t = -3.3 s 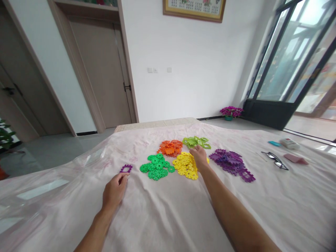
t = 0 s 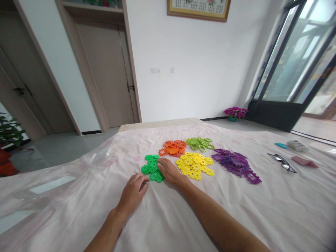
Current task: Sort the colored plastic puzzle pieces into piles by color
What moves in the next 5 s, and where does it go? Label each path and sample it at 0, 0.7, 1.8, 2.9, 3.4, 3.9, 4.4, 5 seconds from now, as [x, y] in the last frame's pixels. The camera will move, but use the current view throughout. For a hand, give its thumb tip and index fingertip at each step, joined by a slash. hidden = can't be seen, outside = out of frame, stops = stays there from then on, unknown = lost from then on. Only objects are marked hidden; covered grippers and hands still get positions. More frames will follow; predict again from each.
left hand: [147, 184]/[150, 182] [147, 184]/[150, 183] [119, 184]/[121, 177] [117, 185]/[118, 176] stops
right hand: [158, 164]/[156, 162] [161, 164]/[158, 162] [163, 166]/[160, 167] [188, 171]/[184, 171] [187, 172]/[183, 171] [188, 173]/[184, 171] stops

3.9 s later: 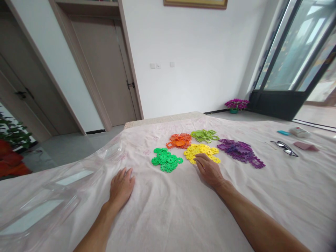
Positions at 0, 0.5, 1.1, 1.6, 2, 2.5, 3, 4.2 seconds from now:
clear plastic container: [114, 149] [114, 149] [114, 149] [114, 149] [114, 149] [129, 148] [139, 151] [152, 163]
left hand: [132, 177]/[131, 170] [132, 178]/[131, 170] [132, 179]/[131, 171] [132, 179]/[131, 169] [139, 160]/[141, 151] [140, 150]/[142, 143] [140, 151]/[142, 147] [140, 172]/[142, 167]
right hand: [197, 162]/[192, 161] [197, 162]/[193, 161] [198, 163]/[193, 162] [197, 165]/[192, 164] [196, 166]/[191, 166] [195, 166]/[191, 169] [193, 167]/[193, 173] [185, 162]/[180, 160]

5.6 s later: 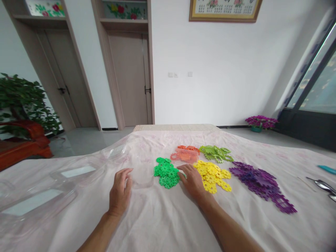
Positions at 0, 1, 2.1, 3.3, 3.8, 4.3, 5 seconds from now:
clear plastic container: [143, 176] [144, 178] [142, 186] [140, 187] [143, 191] stops
bunch of green puzzle pieces: [169, 180] [167, 181] [154, 177] [140, 184] stops
bunch of green puzzle pieces: hidden hidden hidden [169, 172] [146, 190] stops
bunch of green puzzle pieces: hidden hidden hidden hidden [164, 183] [168, 179] [166, 171]
left hand: [130, 177]/[132, 170] [137, 179]/[136, 169] [147, 191]/[147, 195] [124, 172]/[122, 166] [125, 174]/[128, 169] stops
right hand: [180, 172]/[177, 168] [171, 179]/[171, 177] [161, 170]/[159, 159] [171, 166]/[167, 162] [163, 168]/[159, 166] [166, 185]/[164, 174] [167, 171]/[168, 170]

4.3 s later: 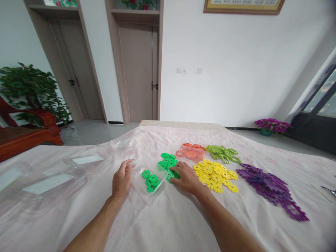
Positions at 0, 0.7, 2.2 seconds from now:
bunch of green puzzle pieces: [173, 174] [173, 167] [153, 179]
right hand: [171, 180]/[169, 169] [174, 167]/[174, 166] [181, 181]/[183, 176]

